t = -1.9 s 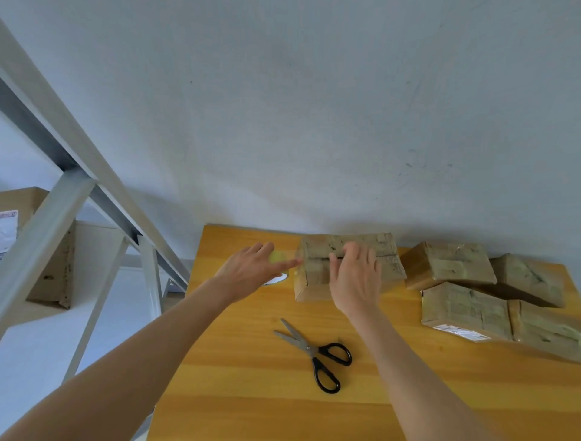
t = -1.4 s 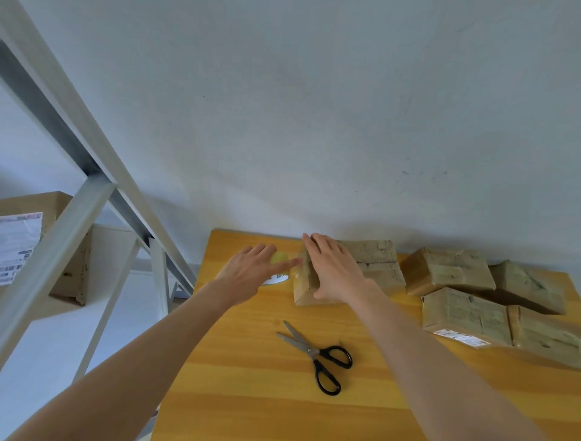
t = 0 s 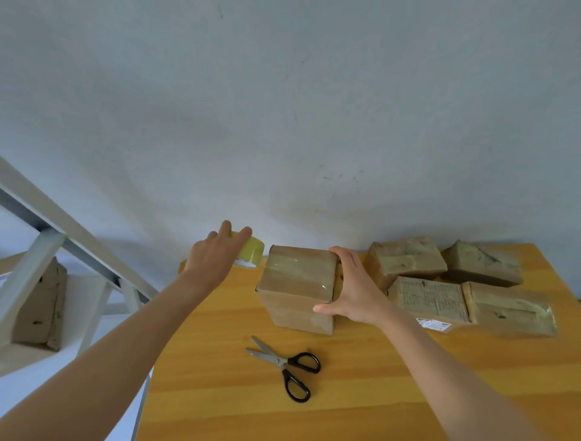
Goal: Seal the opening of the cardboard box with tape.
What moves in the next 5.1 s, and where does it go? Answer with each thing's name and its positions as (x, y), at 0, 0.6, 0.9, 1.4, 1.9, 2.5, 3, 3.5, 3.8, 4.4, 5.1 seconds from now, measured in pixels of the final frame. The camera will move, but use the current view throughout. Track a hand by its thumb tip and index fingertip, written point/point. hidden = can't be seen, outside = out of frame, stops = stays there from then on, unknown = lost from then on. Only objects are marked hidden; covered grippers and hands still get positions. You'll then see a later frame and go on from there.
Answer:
worn brown cardboard box: (298, 287) (308, 289) (302, 296) (302, 298) (266, 294) (280, 294) (294, 295) (296, 295) (301, 292) stops
yellowish tape roll: (247, 251) (262, 266) (266, 269) (259, 267) (256, 251) (246, 261) (248, 268) (249, 262) (234, 256) (236, 268) (239, 275)
left hand: (217, 251)/(242, 228) (235, 267)/(258, 243) (241, 268)/(262, 242) (236, 271)/(253, 228) (243, 253)/(245, 247) (224, 255)/(241, 233) (226, 258)/(237, 231) (225, 258)/(241, 238) (209, 253)/(228, 235) (211, 267)/(231, 249) (223, 272)/(243, 237)
right hand: (309, 307)/(328, 245) (321, 315)/(343, 248) (289, 314)/(310, 233) (274, 304)/(280, 237) (263, 305)/(285, 235) (300, 319)/(317, 259) (320, 326)/(335, 268) (322, 328)/(337, 270) (329, 328)/(344, 270) (330, 328)/(343, 270) (251, 308)/(272, 241)

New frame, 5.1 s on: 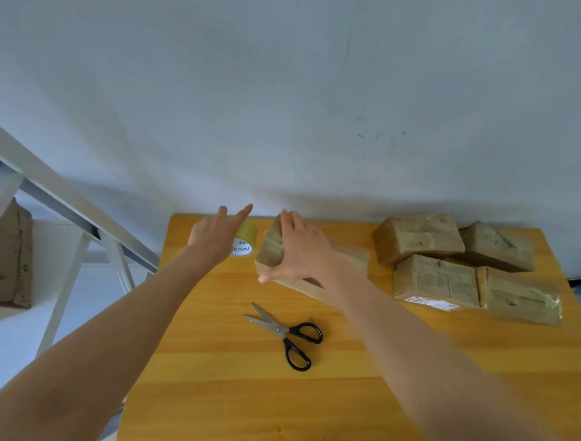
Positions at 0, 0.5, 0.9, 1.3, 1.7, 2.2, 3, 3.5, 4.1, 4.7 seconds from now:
worn brown cardboard box: (310, 262) (300, 261) (269, 255) (288, 263) (297, 253) (306, 252) (306, 259) (281, 266) (293, 268) (319, 271)
yellowish tape roll: (241, 238) (234, 229) (244, 201) (278, 212) (253, 194) (250, 214) (252, 219) (256, 220) (261, 209) (302, 250)
left hand: (223, 234)/(248, 196) (208, 231)/(228, 184) (213, 198)/(217, 157) (250, 210)/(260, 193) (221, 191)/(256, 156) (217, 211)/(265, 175) (209, 228)/(251, 178) (232, 213)/(235, 161) (232, 208)/(262, 173) (269, 245)/(335, 225)
right hand: (258, 278)/(284, 205) (253, 266)/(269, 198) (263, 259)/(292, 182) (287, 270)/(321, 202) (305, 279)/(333, 211) (316, 282)/(341, 216) (270, 266)/(302, 188) (276, 277)/(305, 210) (305, 290)/(334, 228) (339, 294)/(369, 244)

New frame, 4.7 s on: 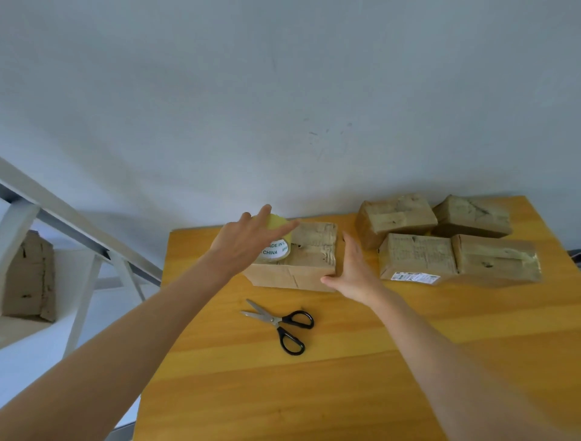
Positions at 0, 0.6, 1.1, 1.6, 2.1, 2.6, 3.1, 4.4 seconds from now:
yellowish tape roll: (273, 238) (287, 245) (287, 257) (292, 249) (286, 245) (282, 243) (277, 244) (225, 279)
black-handled scissors: (278, 322) (278, 322) (278, 323) (311, 334) (316, 303) (320, 294) (325, 295) (286, 335)
left hand: (245, 239)/(297, 212) (293, 250)/(303, 217) (299, 257)/(302, 227) (303, 259)/(307, 248) (306, 259)/(310, 248) (298, 260)/(315, 247) (290, 250)/(310, 241) (234, 247)/(251, 250)
right hand: (318, 277)/(342, 228) (315, 304)/(328, 289) (292, 331)/(293, 314) (290, 349)/(314, 350) (310, 295)/(302, 328) (316, 284)/(308, 308) (310, 290)/(315, 318) (294, 350)/(305, 322)

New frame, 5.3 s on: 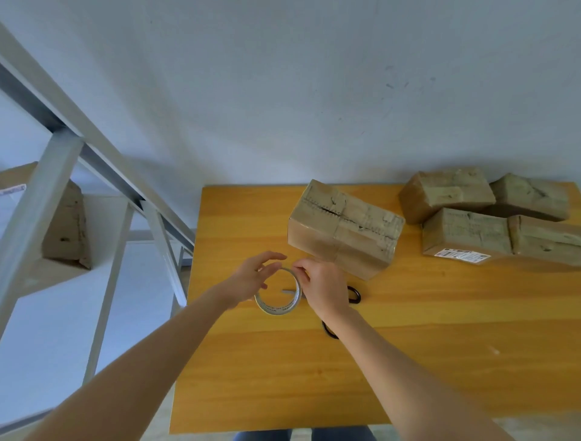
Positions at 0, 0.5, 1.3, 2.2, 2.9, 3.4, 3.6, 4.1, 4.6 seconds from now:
worn brown cardboard box: (345, 229) (345, 229) (343, 226) (339, 231) (340, 228) (426, 269) (475, 285) (529, 284) (538, 285)
left hand: (281, 261)/(289, 257) (278, 272)/(284, 266) (330, 226)/(330, 199) (329, 217)/(313, 216) (331, 241)/(335, 222) (402, 278)/(438, 259) (470, 300)/(493, 271) (541, 308)/(557, 277) (501, 326)/(482, 285)
right hand: (294, 265)/(293, 267) (287, 275)/(284, 267) (328, 241)/(338, 210) (372, 232)/(364, 232) (357, 267)/(346, 229) (434, 320)/(432, 275) (488, 344)/(484, 290) (555, 341)/(552, 291) (519, 322)/(499, 284)

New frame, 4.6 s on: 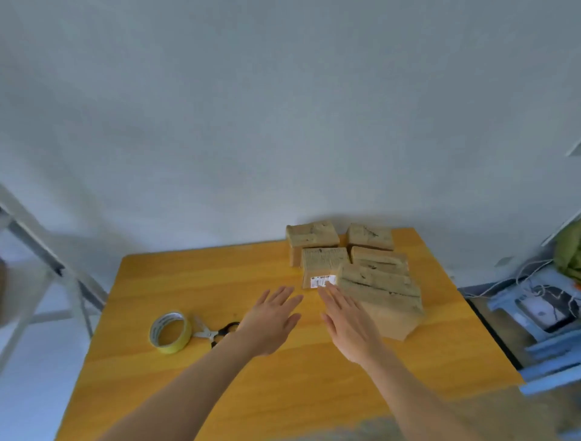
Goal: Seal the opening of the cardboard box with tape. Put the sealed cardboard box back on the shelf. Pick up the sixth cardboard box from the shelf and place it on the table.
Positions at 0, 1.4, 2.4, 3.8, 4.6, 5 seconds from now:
cardboard box with white shipping label: outside outside outside outside outside (143, 420)
left hand: (302, 310)/(302, 289) outside outside outside outside outside/(33, 401)
right hand: (323, 310)/(320, 290) outside outside outside outside outside/(147, 432)

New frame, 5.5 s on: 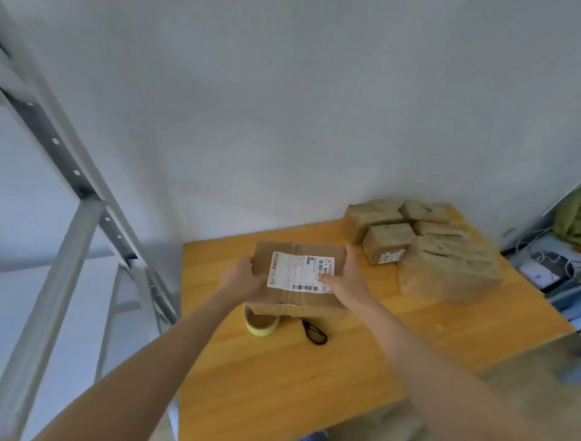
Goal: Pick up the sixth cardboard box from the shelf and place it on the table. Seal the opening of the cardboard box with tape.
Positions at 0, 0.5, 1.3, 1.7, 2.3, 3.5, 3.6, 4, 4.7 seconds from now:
yellowish tape roll: (261, 319) (261, 319) (261, 319) (261, 319) (261, 319) (261, 319) (268, 313) (271, 308) (269, 268)
cardboard box with white shipping label: (299, 278) (300, 244) (302, 236) (305, 244) stops
left hand: (268, 273)/(256, 265) (272, 237)/(262, 233) (269, 227)/(265, 241) (277, 242)/(270, 218) (304, 248)/(294, 230) (287, 314)/(259, 286) (286, 318)/(257, 286) (282, 324)/(263, 285) (271, 285)/(275, 260)
right hand: (319, 276)/(347, 243) (317, 237)/(327, 214) (325, 222)/(329, 211) (330, 234)/(332, 212) (320, 241)/(313, 227) (309, 267)/(302, 253) (306, 275)/(298, 261) (299, 292)/(280, 274) (281, 245)/(278, 249)

